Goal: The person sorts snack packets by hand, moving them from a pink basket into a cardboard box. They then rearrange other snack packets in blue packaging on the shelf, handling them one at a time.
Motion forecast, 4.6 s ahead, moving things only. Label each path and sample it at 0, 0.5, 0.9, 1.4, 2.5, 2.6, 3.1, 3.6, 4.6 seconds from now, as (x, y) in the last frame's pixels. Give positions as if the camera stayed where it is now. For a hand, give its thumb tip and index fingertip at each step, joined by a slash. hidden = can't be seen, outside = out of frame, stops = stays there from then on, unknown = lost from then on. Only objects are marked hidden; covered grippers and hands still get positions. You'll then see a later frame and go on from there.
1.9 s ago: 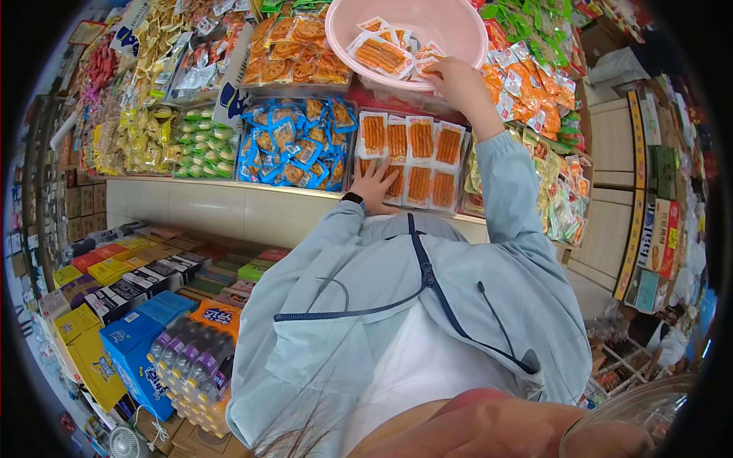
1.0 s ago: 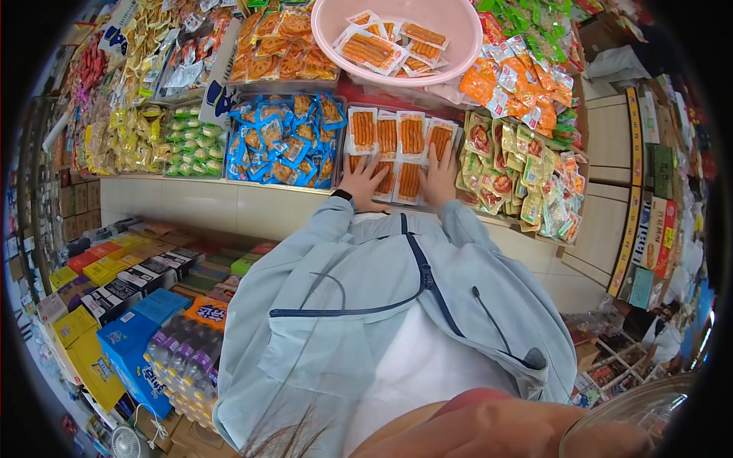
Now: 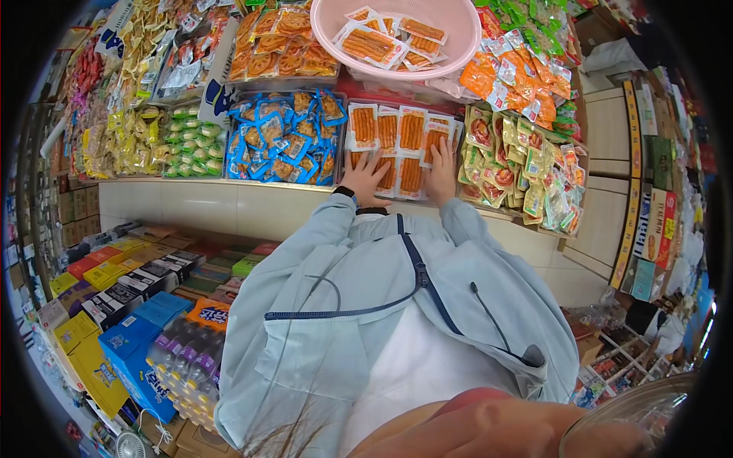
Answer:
orange snack stick packet: (436, 142) (473, 108) (422, 52) (422, 52) hidden hidden hidden hidden hidden
orange snack stick packet: (412, 131) (412, 131) (412, 131) (411, 127) (422, 48) stops
orange snack stick packet: hidden hidden hidden hidden hidden (409, 140) (407, 139) (407, 140) (457, 53)
right hand: (430, 166)/(433, 146) (480, 119)/(481, 103) (399, 65)/(414, 53) (400, 153)/(401, 120) (409, 66)/(412, 49) (409, 68)/(411, 48) (401, 166)/(403, 136) (411, 167)/(412, 149) (445, 62)/(458, 41)

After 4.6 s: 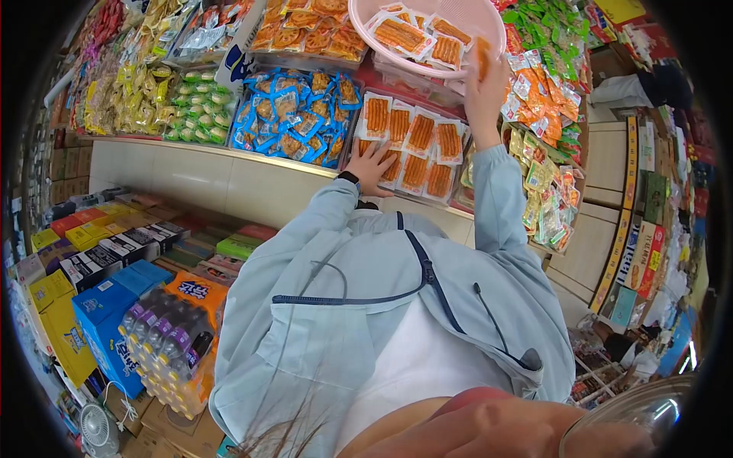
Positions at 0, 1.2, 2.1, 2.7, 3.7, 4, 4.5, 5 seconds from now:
orange snack stick packet: (482, 60) (451, 53) hidden hidden hidden hidden hidden hidden
orange snack stick packet: (449, 141) (458, 128) (448, 46) (448, 46) hidden hidden hidden hidden
orange snack stick packet: hidden hidden (445, 138) (446, 146) (436, 50) (444, 53) stops
right hand: (472, 65)/(487, 48) (460, 141)/(465, 124) (425, 150)/(442, 128) (431, 159)/(451, 143) (430, 58)/(435, 41) (418, 125)/(427, 102) (412, 150)/(419, 122) (427, 140)/(428, 135)

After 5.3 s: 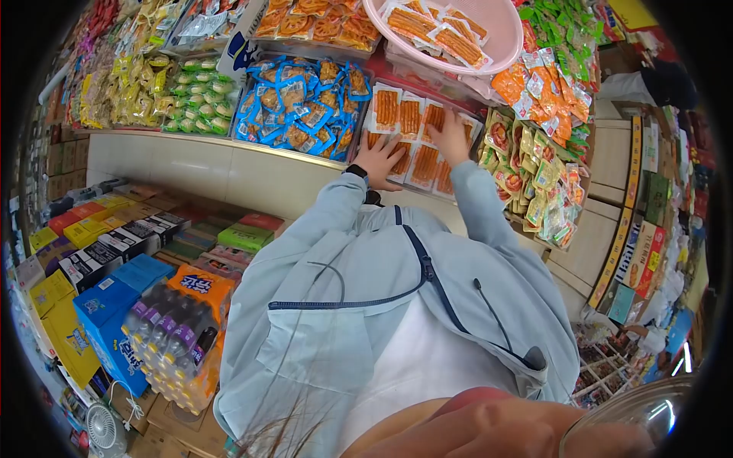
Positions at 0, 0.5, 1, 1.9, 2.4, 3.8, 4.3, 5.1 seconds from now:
orange snack stick packet: (464, 133) (461, 110) (458, 39) (463, 44) (463, 44) hidden hidden hidden
orange snack stick packet: hidden (433, 122) (433, 122) (428, 121) (430, 109) (459, 46) hidden hidden
orange snack stick packet: hidden hidden hidden hidden (407, 120) (406, 126) (460, 33) (466, 30)
right hand: (432, 124)/(447, 106) (457, 114)/(463, 99) (449, 48)/(457, 27) (406, 138)/(409, 99) (432, 114)/(442, 102) (412, 137)/(415, 119) (461, 50)/(469, 28) (388, 125)/(385, 94)

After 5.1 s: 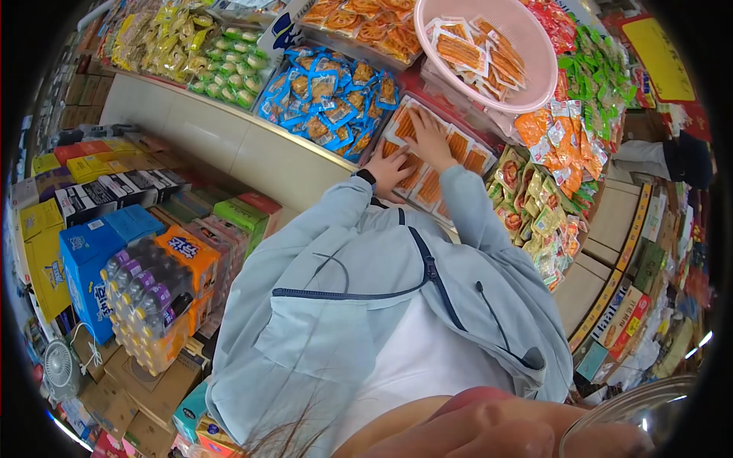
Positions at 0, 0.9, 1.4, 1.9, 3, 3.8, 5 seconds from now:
orange snack stick packet pair: (417, 129) (496, 70) (481, 52) stops
orange snack stick packet: hidden hidden hidden (435, 191) (504, 77) (491, 71) (491, 71)
orange snack stick packet: hidden hidden hidden hidden (436, 185) (440, 187) (446, 172)
left hand: (399, 202)/(414, 167) (400, 204)/(414, 167) (401, 203)/(414, 166) (402, 201)/(414, 165) (397, 182)/(407, 165) (404, 179)/(405, 166) (427, 175)/(427, 170)
right hand: (407, 138)/(411, 109) (497, 77)/(512, 66) (445, 146)/(459, 124) (430, 191)/(458, 176) (517, 78)/(529, 64) (443, 204)/(463, 194) (442, 176)/(442, 169)

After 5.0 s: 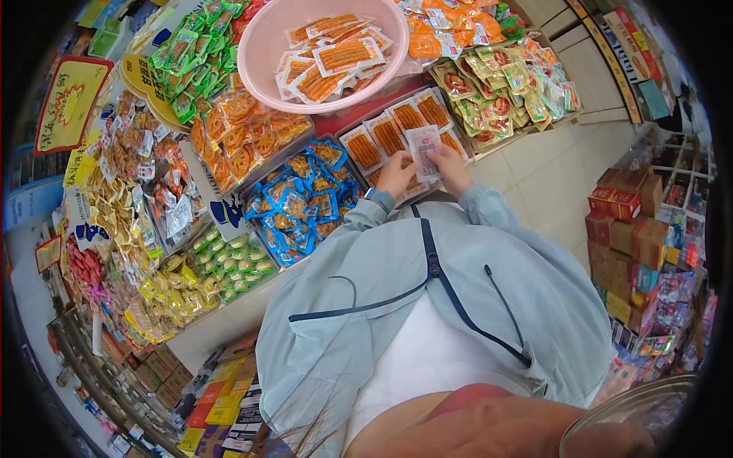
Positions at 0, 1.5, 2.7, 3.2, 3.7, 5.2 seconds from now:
orange snack stick packet: (425, 151) (290, 65) hidden hidden hidden hidden
orange snack stick packet: hidden (408, 172) (292, 65) (292, 66) (292, 66) hidden
orange snack stick packet: hidden hidden (408, 173) (409, 174) (385, 153) (288, 58)
left hand: (419, 166)/(414, 161) (409, 165)/(407, 147) (328, 83)/(309, 60) (414, 179)/(410, 162) (380, 158)/(381, 148) (417, 173)/(416, 165)
right hand: (426, 153)/(420, 148) (438, 161)/(438, 150) (429, 175)/(440, 149) (443, 160)/(444, 151) (421, 168)/(421, 146) (438, 172)/(439, 157)

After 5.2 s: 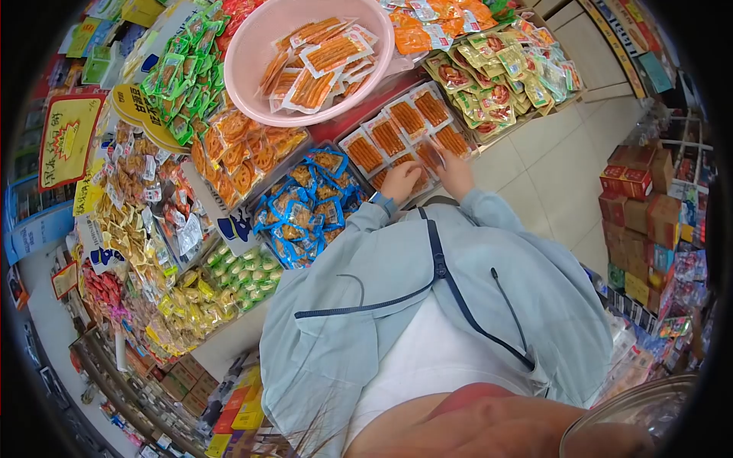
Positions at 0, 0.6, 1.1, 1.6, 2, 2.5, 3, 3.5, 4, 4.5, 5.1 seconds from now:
orange snack stick packet: (412, 173) (371, 134) (275, 64) (275, 61) (275, 61) (275, 61) hidden hidden hidden hidden hidden
orange snack stick packet: hidden (410, 172) (410, 172) (410, 172) (409, 172) (397, 160) (271, 84) (283, 69) stops
orange snack stick packet: hidden hidden hidden hidden hidden hidden (446, 141) (446, 141) (445, 145) (324, 60) (327, 64)
left hand: (420, 172)/(418, 163) (366, 149)/(366, 134) (272, 78)/(254, 71) (359, 125)/(356, 106) (411, 176)/(411, 168) (394, 169)/(395, 153) (282, 93)/(262, 74) (288, 84)/(273, 75) (293, 84)/(274, 74) (294, 82)/(274, 73) (298, 80)/(275, 75)
right hand: (441, 169)/(441, 154) (429, 171)/(435, 144) (427, 174)/(434, 144) (431, 171)/(432, 146) (440, 161)/(440, 154) (428, 163)/(431, 146) (443, 158)/(447, 137) (442, 155)/(446, 135) (453, 155)/(451, 145) (346, 92)/(345, 70) (440, 161)/(445, 134)

